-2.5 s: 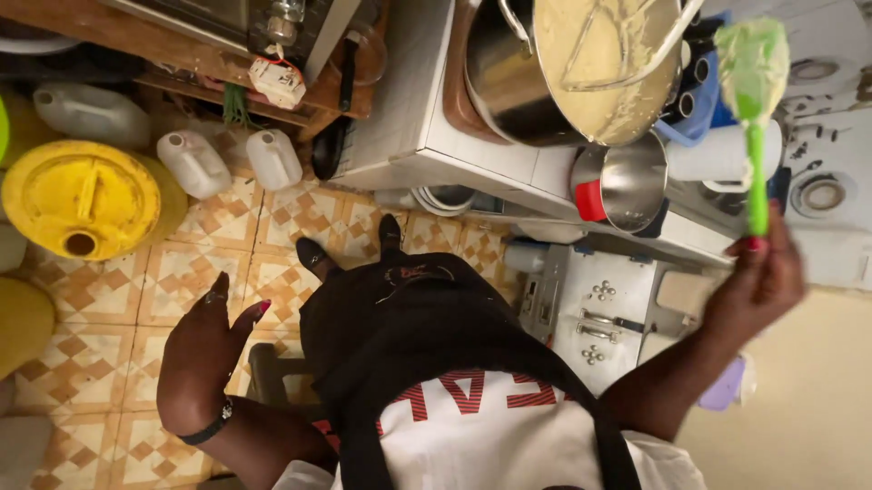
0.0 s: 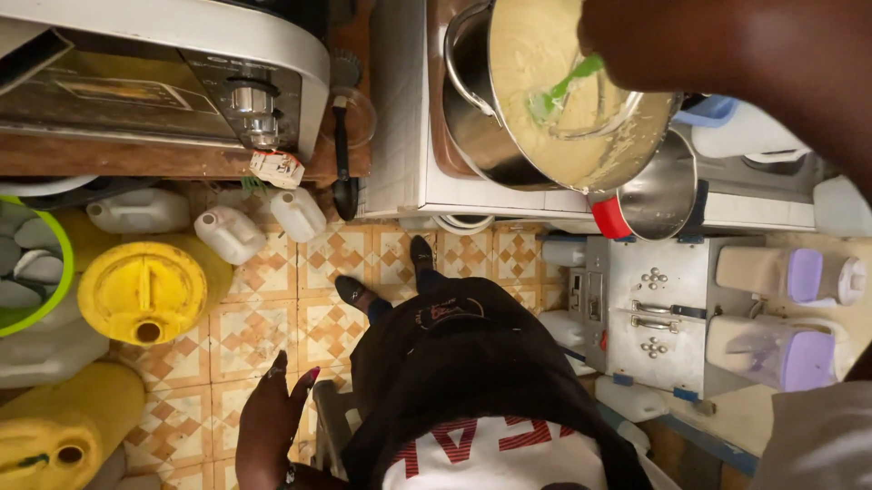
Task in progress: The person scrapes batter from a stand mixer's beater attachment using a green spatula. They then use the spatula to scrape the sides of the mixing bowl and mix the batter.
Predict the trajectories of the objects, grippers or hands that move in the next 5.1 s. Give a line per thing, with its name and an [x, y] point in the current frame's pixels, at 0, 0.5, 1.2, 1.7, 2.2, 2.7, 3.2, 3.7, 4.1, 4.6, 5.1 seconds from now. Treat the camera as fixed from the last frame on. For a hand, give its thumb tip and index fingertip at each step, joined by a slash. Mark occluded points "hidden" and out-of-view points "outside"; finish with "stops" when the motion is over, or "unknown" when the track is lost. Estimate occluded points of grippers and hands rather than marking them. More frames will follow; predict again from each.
green spatula: [572, 78] [580, 117] [590, 168] [617, 152] [627, 124] [641, 87] [830, 168] [708, 129] [730, 69] [697, 75] [687, 128]
left hand: [316, 368]/[281, 355] [322, 366]/[288, 351] [319, 368]/[277, 351] [331, 384]/[290, 366] [319, 412]/[287, 399] [312, 404]/[276, 389] [320, 390]/[277, 373] [414, 375]/[357, 353] [467, 375]/[406, 358] [483, 390]/[421, 376] [491, 384]/[428, 372]

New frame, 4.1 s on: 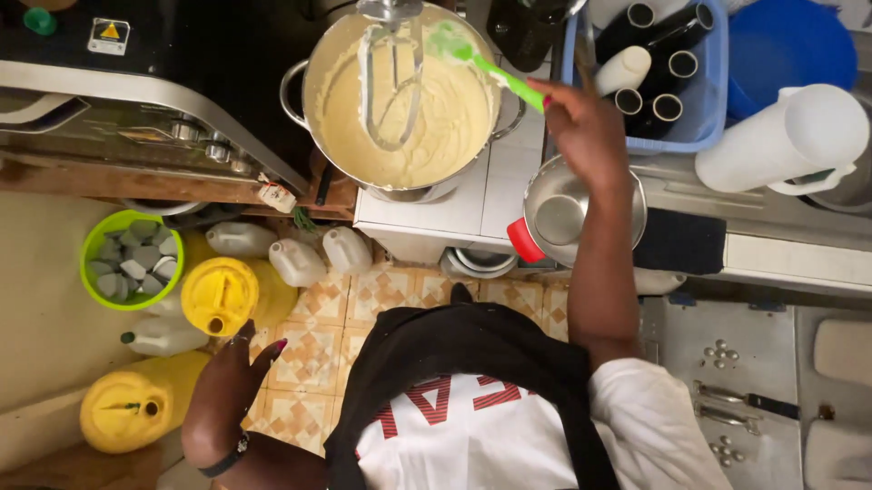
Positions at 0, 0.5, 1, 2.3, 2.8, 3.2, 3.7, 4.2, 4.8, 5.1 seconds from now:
green spatula: [493, 71] [479, 81] [464, 127] [425, 168] [474, 128] [517, 99] [477, 124] [449, 90] [424, 109] [431, 119]
left hand: [282, 346]/[249, 325] [288, 361]/[252, 341] [286, 353]/[254, 337] [269, 347]/[241, 330] [263, 356]/[239, 339] [260, 353]/[235, 337] [260, 353]/[238, 337] [250, 349]/[225, 331] [252, 352]/[227, 338] [261, 343]/[236, 326]
right hand: [552, 107]/[531, 83] [515, 99]/[504, 78] [513, 141]/[496, 124] [499, 180]/[483, 168] [546, 167]/[537, 147] [576, 175]/[582, 145] [528, 171]/[524, 142] [487, 132]/[480, 107] [463, 130]/[471, 154] [476, 147]/[470, 151]

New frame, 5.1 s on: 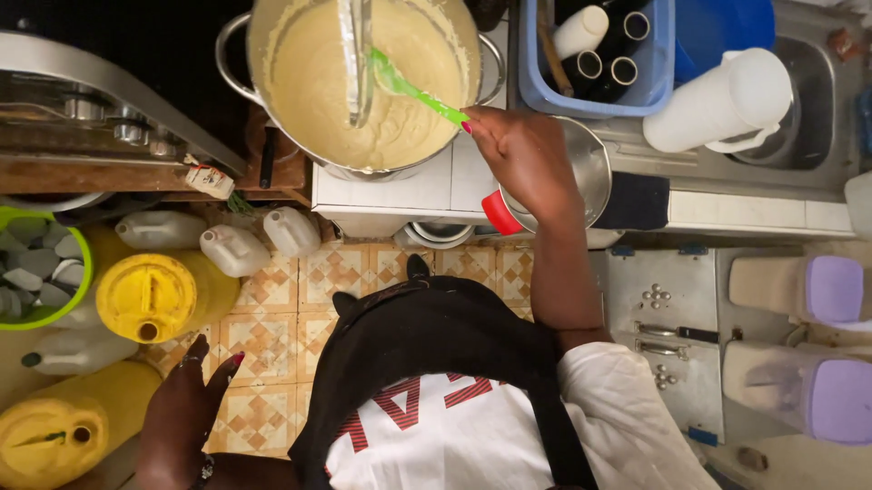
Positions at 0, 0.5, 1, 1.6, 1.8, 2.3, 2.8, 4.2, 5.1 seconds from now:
green spatula: [421, 95] [456, 88] [424, 51] [430, 68] [437, 76] [446, 56] [417, 51] [434, 92] [481, 87]
left hand: [239, 357]/[202, 340] [248, 347]/[209, 327] [237, 364]/[198, 348] [240, 355]/[202, 339] [245, 344]/[209, 326] [242, 350]/[206, 333] [235, 373]/[200, 362] [238, 357]/[203, 342] [242, 360]/[205, 344]
right hand: [473, 125]/[465, 130] [515, 129]/[504, 116] [469, 60]/[473, 78] [483, 78]/[489, 112] [496, 93]/[485, 109] [498, 77]/[506, 106] [462, 61]/[475, 100] [493, 112]/[475, 95] [544, 180]/[531, 133]

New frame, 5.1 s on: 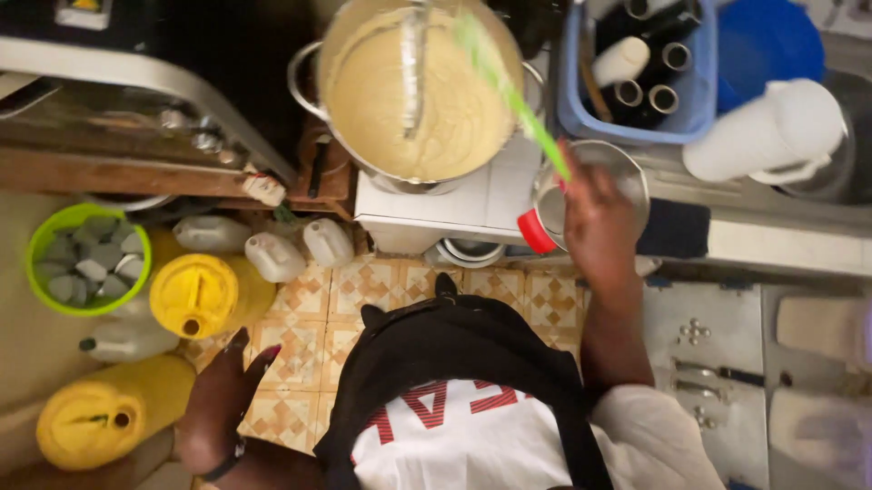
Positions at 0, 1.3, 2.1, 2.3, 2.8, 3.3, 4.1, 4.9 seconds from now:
green spatula: [515, 101] [527, 49] [529, 36] [467, 58] [387, 14] outside outside [380, 5]
left hand: [275, 350]/[242, 332] [347, 293]/[335, 266] [460, 259]/[447, 216] [479, 254]/[465, 211] [496, 78]/[492, 57] [486, 48]/[487, 49] [483, 16]/[468, 12] [422, 6]/[381, 2]
right hand: [572, 190]/[561, 144] [597, 79]/[585, 57] [605, 43]/[593, 43] [551, 64]/[535, 65] [474, 23]/[470, 44] [475, 31]/[482, 29] [499, 1]/[507, 17] [482, 30]/[496, 53]

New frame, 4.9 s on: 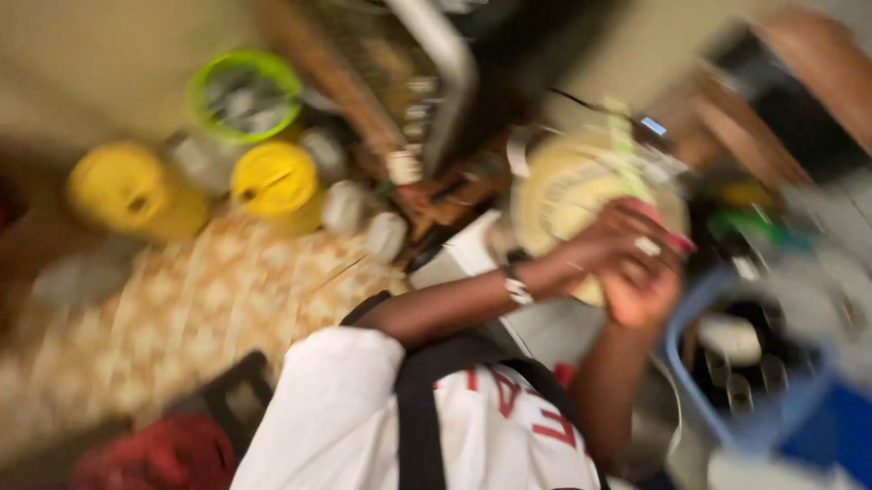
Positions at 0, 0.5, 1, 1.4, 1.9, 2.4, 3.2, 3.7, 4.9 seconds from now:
green spatula: [627, 161] [630, 157] [641, 158] [632, 149] [657, 151] [660, 173] [688, 201] [707, 192] hidden
metal flat beater attachment: [586, 184] [586, 184] [607, 166] [605, 160] [619, 172] [652, 259] [668, 284] [673, 282] [711, 283]
left hand: [667, 191]/[640, 163] [637, 201]/[601, 168] [651, 275]/[631, 219] [588, 330]/[597, 238] [426, 247]/[445, 217] [430, 201]/[437, 170] [618, 194]/[642, 199] [641, 221]/[647, 214] [631, 186]/[660, 208]
right hand: [674, 235]/[669, 256] [633, 235]/[625, 229] [635, 236]/[638, 261] [628, 233]/[621, 221] [679, 245]/[670, 239] [713, 275]/[701, 271] [783, 308]/[746, 320] [816, 302]/[767, 317] unknown

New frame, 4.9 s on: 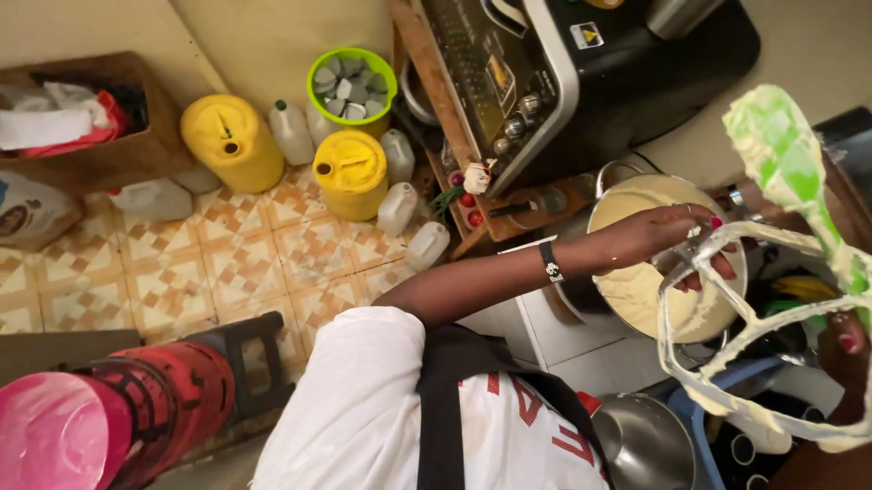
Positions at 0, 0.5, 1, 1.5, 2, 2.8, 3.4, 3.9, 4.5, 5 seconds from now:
green spatula: hidden [791, 316] [840, 461] [714, 384] [718, 379] [699, 324] [636, 324] [649, 330] [680, 350] [744, 372]
metal flat beater attachment: [766, 327] [737, 252] [693, 224] [698, 245] [721, 254] [654, 163] [663, 169] [645, 169] [652, 204] [688, 208]
left hand: [708, 223]/[729, 251] [653, 175]/[674, 210] [674, 181]/[667, 164] [675, 253]/[678, 208] [673, 300]/[668, 281] [598, 138]/[586, 114] [605, 138]/[611, 141] [598, 149]/[606, 163] [615, 156]/[621, 160] [645, 188]/[631, 161]

